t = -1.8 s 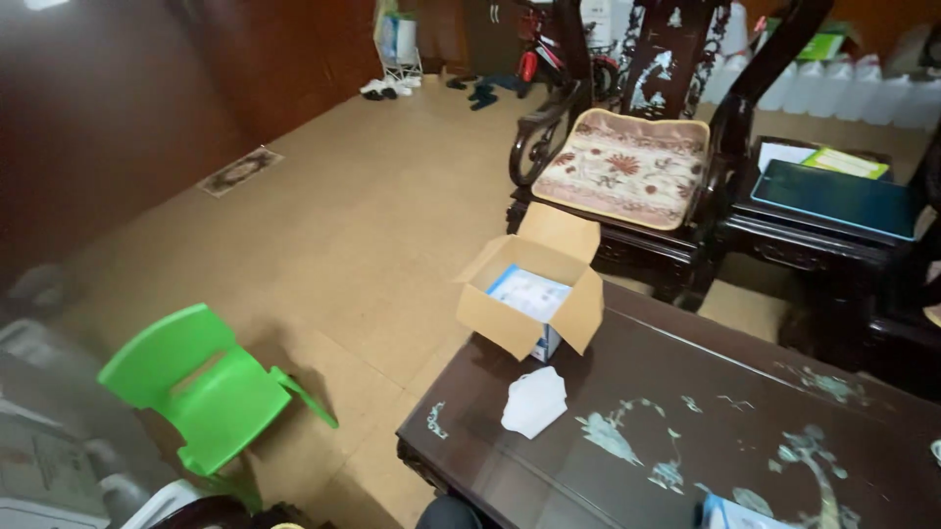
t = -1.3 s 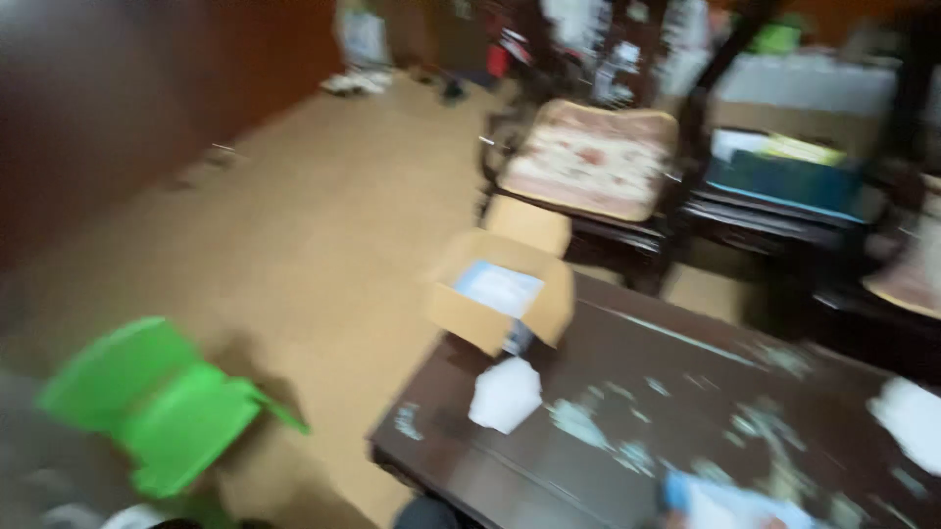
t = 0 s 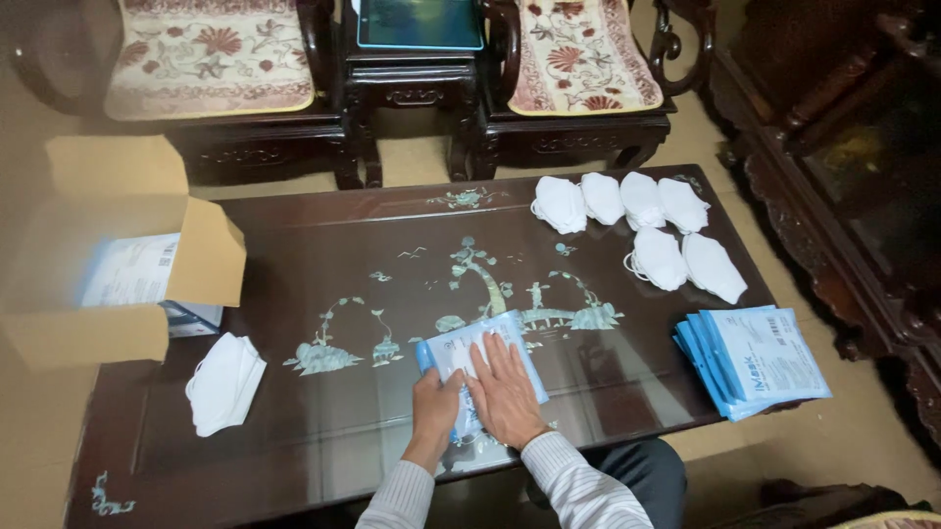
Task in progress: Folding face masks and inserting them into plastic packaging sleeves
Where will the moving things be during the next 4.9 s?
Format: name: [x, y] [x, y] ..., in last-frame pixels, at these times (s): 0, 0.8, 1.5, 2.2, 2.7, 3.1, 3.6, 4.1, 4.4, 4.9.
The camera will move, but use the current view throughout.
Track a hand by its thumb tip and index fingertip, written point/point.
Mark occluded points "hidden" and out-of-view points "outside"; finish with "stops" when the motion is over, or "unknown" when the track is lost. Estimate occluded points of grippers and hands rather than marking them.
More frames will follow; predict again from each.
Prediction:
blue and white plastic sleeve: [481, 373] [599, 341] [596, 345] stops
white face mask: [225, 384] [225, 384] [226, 375] [293, 364] [437, 358] [433, 359] [437, 362] [440, 360] [445, 392] [436, 374]
left hand: [459, 372]/[457, 382] [412, 379]/[412, 368] [230, 401]/[174, 394] [264, 385]/[265, 382] [434, 376]/[438, 376] [426, 374]/[433, 378] [433, 375]/[434, 378] [436, 381]/[437, 378] [430, 386]/[433, 376] [430, 373]/[436, 368]
right hand: [471, 381]/[471, 344] [582, 349]/[590, 320] [578, 349]/[587, 320] [575, 343]/[591, 320] [447, 362]/[446, 374] [449, 372]/[451, 381] [446, 373]/[447, 380] [452, 383]/[448, 379] [455, 381]/[454, 376] [483, 353]/[497, 337]

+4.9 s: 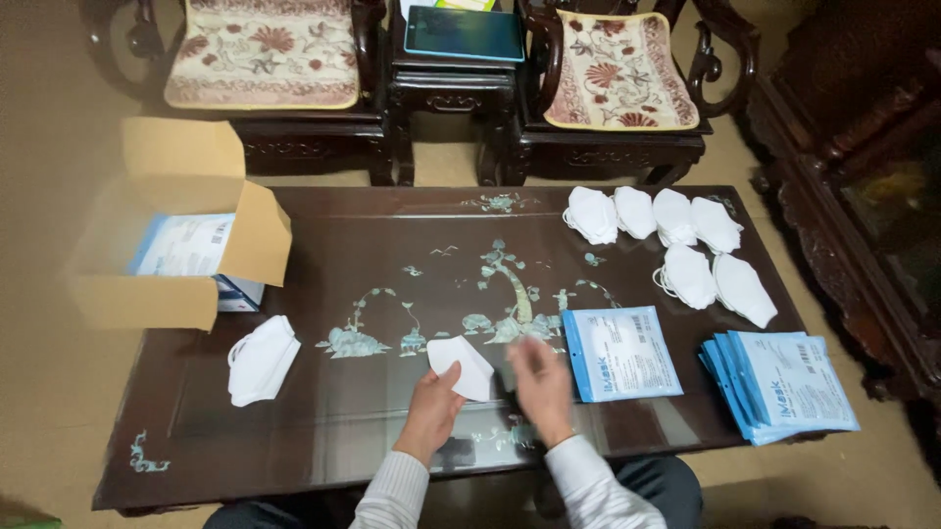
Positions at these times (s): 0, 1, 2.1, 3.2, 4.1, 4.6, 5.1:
blue and white plastic sleeve: [620, 353] [532, 362] [500, 367] [498, 368] [610, 349] stops
white face mask: [462, 367] [483, 380] hidden hidden hidden hidden hidden
left hand: [457, 365]/[462, 362] [478, 376]/[481, 384] [493, 366]/[492, 362] [482, 364]/[486, 361] [410, 371]/[412, 362] [262, 375]/[226, 366] [262, 377]/[234, 364]
right hand: [511, 351]/[524, 337] [507, 381]/[513, 381] [500, 375]/[507, 337] [492, 378]/[501, 339] [603, 356]/[613, 331] stops

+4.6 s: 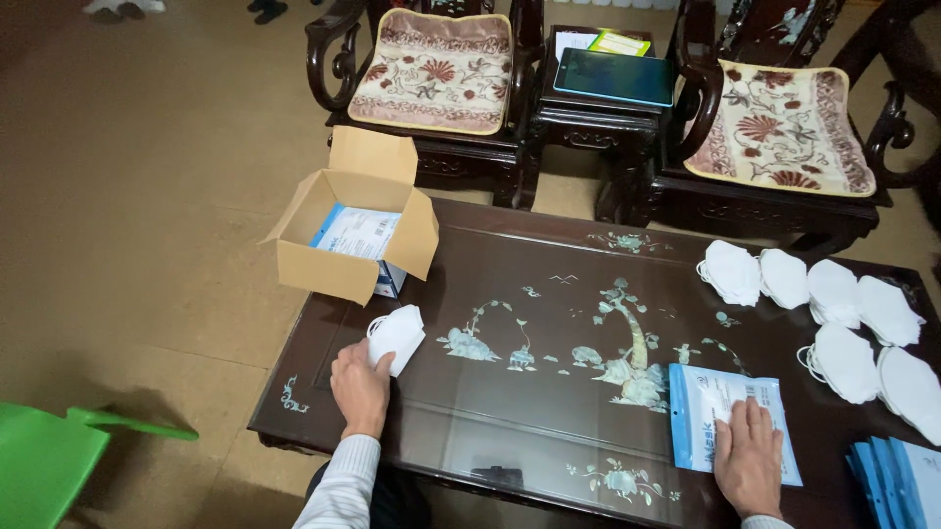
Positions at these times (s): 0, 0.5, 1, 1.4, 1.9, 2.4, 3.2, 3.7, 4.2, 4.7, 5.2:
blue and white plastic sleeve: [732, 425] [729, 424] [740, 426] [735, 424] [735, 424] [735, 424] [735, 424] [736, 424] [668, 409] [607, 410] [612, 410]
white face mask: [394, 338] [394, 338] [545, 374] [583, 378] [575, 379] [573, 377] [567, 397] [570, 404] [601, 420] [563, 408] hidden
left hand: [391, 357]/[366, 341] [389, 359]/[370, 341] [523, 381]/[521, 379] [576, 397]/[574, 395] [572, 396]/[575, 399] [572, 402]/[574, 401] [568, 391]/[570, 387] [566, 392]/[570, 390] [597, 410]/[601, 415] [547, 375]/[572, 396] [596, 395]/[604, 391]
right hand: [720, 424]/[740, 400] [716, 426]/[735, 403] [707, 418]/[722, 394] [596, 387]/[589, 395] [587, 394]/[585, 404] [585, 400]/[582, 407] [597, 395]/[597, 392] [680, 422]/[707, 413] [637, 420]/[644, 419] [601, 411]/[615, 403] [603, 414]/[622, 378]

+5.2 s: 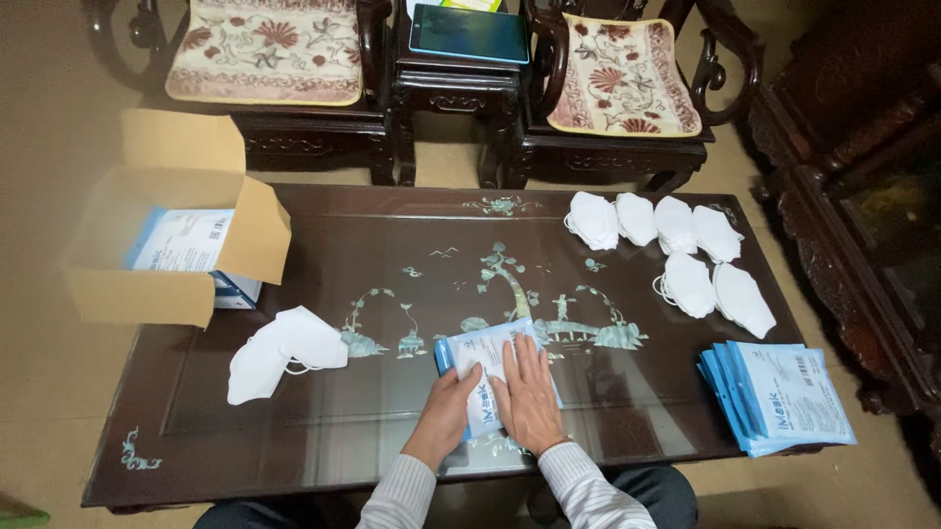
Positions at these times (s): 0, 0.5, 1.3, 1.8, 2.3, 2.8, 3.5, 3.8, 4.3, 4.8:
blue and white plastic sleeve: [497, 376] [496, 376] [495, 376] [525, 368] [597, 357] stops
white face mask: [313, 338] [313, 338] [313, 338] [313, 338] [313, 338] [313, 330] [336, 320] [444, 374] [457, 352] [458, 354]
left hand: [480, 365]/[489, 359] [478, 373]/[477, 379] [472, 372]/[465, 387] [435, 373]/[427, 361] [402, 360]/[404, 353] [326, 339]/[280, 330] [325, 333]/[307, 310] [432, 372]/[421, 348] [455, 365]/[459, 369] [453, 369]/[456, 369]
right hand: [493, 381]/[506, 342] [492, 383]/[504, 343] [488, 386]/[495, 346] [511, 372]/[524, 338] [590, 358]/[601, 330] [589, 358]/[600, 331] [588, 364]/[622, 333] [475, 376]/[465, 361] [472, 352]/[469, 367] [470, 372]/[467, 374]

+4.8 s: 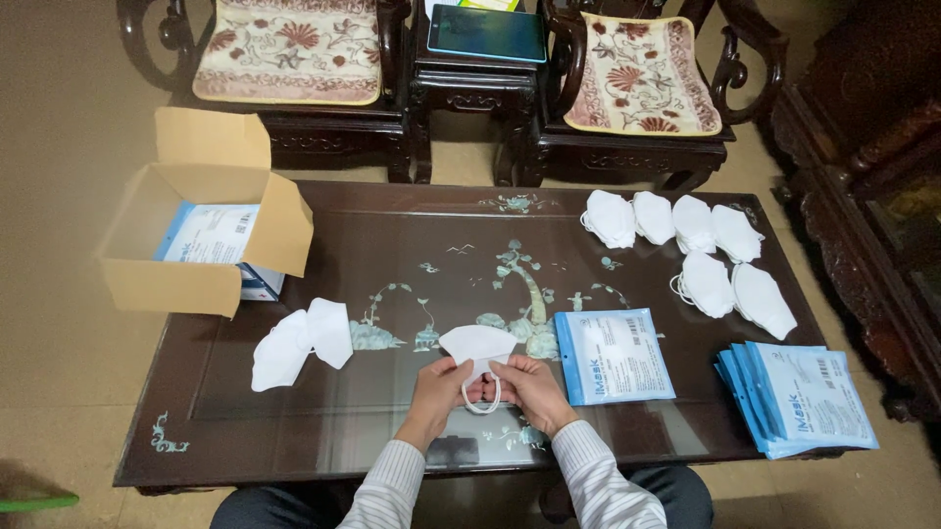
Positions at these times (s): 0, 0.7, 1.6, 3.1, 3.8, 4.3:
blue and white plastic sleeve: [613, 356] [613, 356] [613, 356] [511, 369] stops
left hand: [473, 363]/[475, 363] [472, 372]/[478, 367] [467, 361]/[470, 356] [475, 351]/[497, 350] [492, 363]/[492, 363] [488, 364]/[493, 367]
right hand: [490, 366]/[487, 368] [492, 370]/[489, 371] [521, 356]/[522, 346] [508, 372]/[524, 333] [506, 376]/[516, 336] [501, 379]/[508, 338]

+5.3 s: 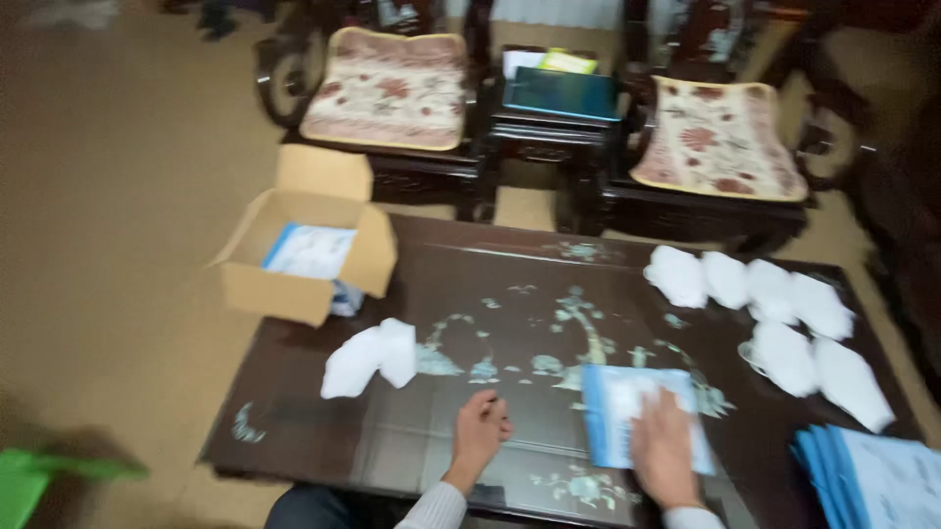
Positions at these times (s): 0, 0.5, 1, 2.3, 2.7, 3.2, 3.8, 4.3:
blue and white plastic sleeve: [645, 419] [672, 416] [664, 414] [676, 427] stops
white face mask: [397, 351] [388, 348] [433, 348] [518, 388] [521, 390] [529, 404] [521, 409] [523, 414]
left hand: [501, 403]/[497, 393] [408, 368]/[369, 357] [419, 367]/[421, 362] [509, 398]/[514, 400] [510, 397]/[516, 401] [516, 412]/[520, 409] [515, 400]/[522, 400] [518, 405]/[522, 401]
right hand: [633, 426]/[642, 395] [663, 420]/[676, 399] [658, 418]/[693, 399] [534, 405]/[528, 413] [530, 410]/[528, 414] [546, 418]/[532, 412] [540, 406]/[544, 404] [626, 427]/[657, 416]

